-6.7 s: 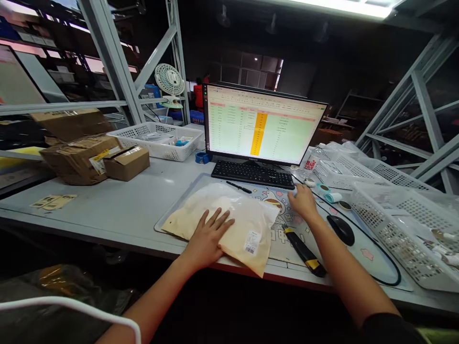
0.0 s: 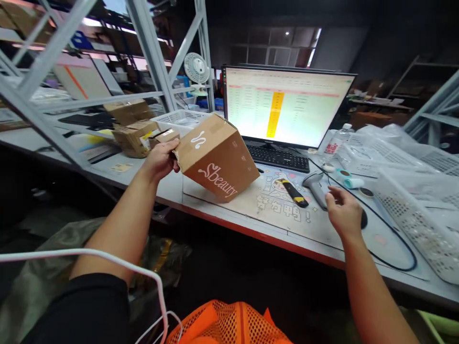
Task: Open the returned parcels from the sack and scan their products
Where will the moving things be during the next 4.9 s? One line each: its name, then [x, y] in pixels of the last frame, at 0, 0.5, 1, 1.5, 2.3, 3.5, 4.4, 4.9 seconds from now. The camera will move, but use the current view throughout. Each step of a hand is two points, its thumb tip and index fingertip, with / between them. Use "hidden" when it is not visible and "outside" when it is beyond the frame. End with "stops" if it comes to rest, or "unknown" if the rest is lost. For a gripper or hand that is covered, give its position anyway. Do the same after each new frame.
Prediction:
brown Sbeauty cardboard box: [217, 159] [204, 164] [201, 176] [206, 172] [209, 174] [220, 175] [213, 177] [209, 178]
grey barcode scanner: [316, 188] [315, 184] [316, 184] [311, 184] [297, 187] [293, 188] hidden hidden
left hand: [180, 139]/[185, 145] [172, 150]/[177, 156] [147, 163]/[153, 167] [170, 156]/[169, 154] [196, 132]/[196, 139] [217, 197]/[179, 166] unknown
right hand: [325, 193]/[326, 188] [313, 193]/[321, 188] [314, 192]/[320, 189] [310, 191]/[316, 187] [297, 197]/[298, 196] [296, 198]/[299, 189] [292, 168]/[291, 162] [285, 169]/[287, 164]

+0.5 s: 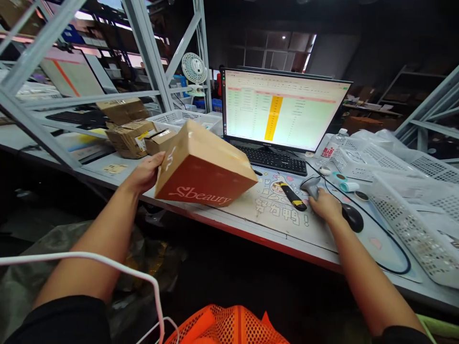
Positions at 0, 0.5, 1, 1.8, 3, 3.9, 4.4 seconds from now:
brown Sbeauty cardboard box: [203, 167] [199, 179] [204, 175] [208, 178] [219, 179] [212, 181] [208, 182]
grey barcode scanner: [313, 188] [314, 188] [309, 188] [297, 192] [293, 193] hidden hidden
left hand: [171, 153]/[175, 159] [144, 166]/[150, 170] [168, 159]/[167, 157] [196, 136]/[196, 142] [217, 202]/[177, 170] unknown
right hand: [311, 197]/[319, 193] [312, 196]/[318, 193] [308, 195]/[314, 191] [296, 201]/[298, 201] [295, 202]/[298, 194] [290, 172]/[289, 166] [283, 172]/[285, 168]

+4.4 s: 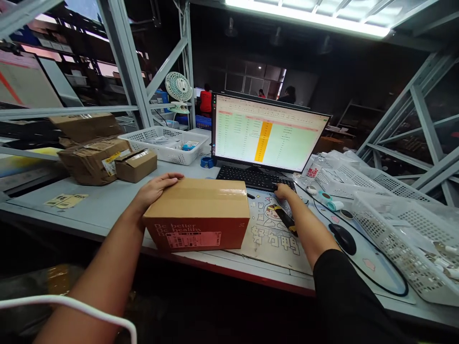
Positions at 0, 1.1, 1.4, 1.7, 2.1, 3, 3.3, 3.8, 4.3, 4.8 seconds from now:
brown Sbeauty cardboard box: [199, 213] [209, 211] [210, 207] [211, 202] [196, 216] [202, 214] [205, 213] [207, 212] [209, 220] [209, 222]
black and yellow utility knife: [285, 220] [278, 224] [283, 237] [294, 246] [297, 240] [270, 219] [275, 221] [282, 243] [236, 207] [193, 175]
left hand: [181, 180]/[182, 178] [196, 176]/[198, 175] unknown
right hand: [275, 194]/[275, 188] [259, 197]/[262, 204] [258, 207]/[259, 215] [276, 213]/[275, 219] [283, 210]/[281, 215] [249, 192]/[250, 201] [249, 195]/[251, 204] [244, 216]/[253, 226] [183, 184]/[194, 185] [171, 189]/[181, 191]

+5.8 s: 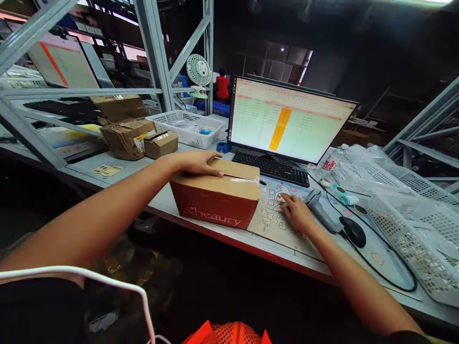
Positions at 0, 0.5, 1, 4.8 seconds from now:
black and yellow utility knife: [316, 207] [305, 220] stops
left hand: [224, 174]/[223, 156] [225, 177]/[220, 166] unknown
right hand: [282, 203]/[279, 193] [251, 197]/[246, 195] [245, 196]/[245, 185] unknown

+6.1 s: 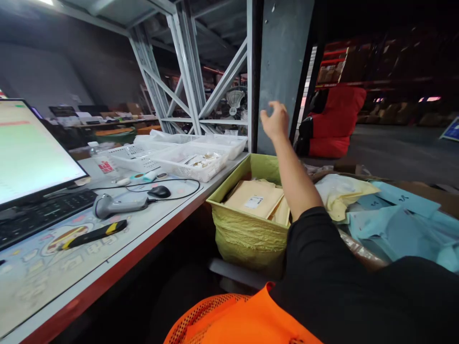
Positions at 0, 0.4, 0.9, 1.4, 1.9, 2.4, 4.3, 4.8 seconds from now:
clear plastic bag with white label: hidden hidden outside outside outside [8, 271] stops

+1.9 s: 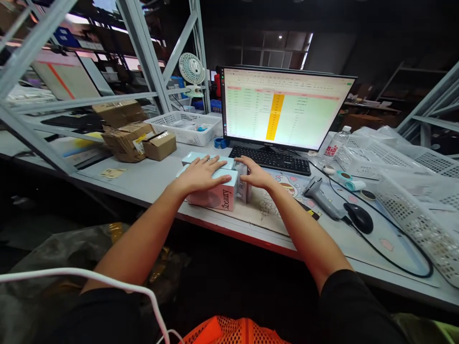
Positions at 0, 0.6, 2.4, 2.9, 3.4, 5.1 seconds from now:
grey barcode scanner: [321, 198] hidden [317, 189] [315, 190] [314, 189] [305, 179]
light blue Sbeauty product box: [208, 161] [208, 161] [208, 161] [208, 161] [208, 161] [222, 198]
clear plastic bag with white label: [243, 182] [271, 186] stops
right hand: [242, 178]/[234, 159] [294, 173]/[299, 167] [317, 196]/[322, 188] [316, 197]/[323, 187] [314, 199]/[322, 188] [309, 181]/[316, 194]

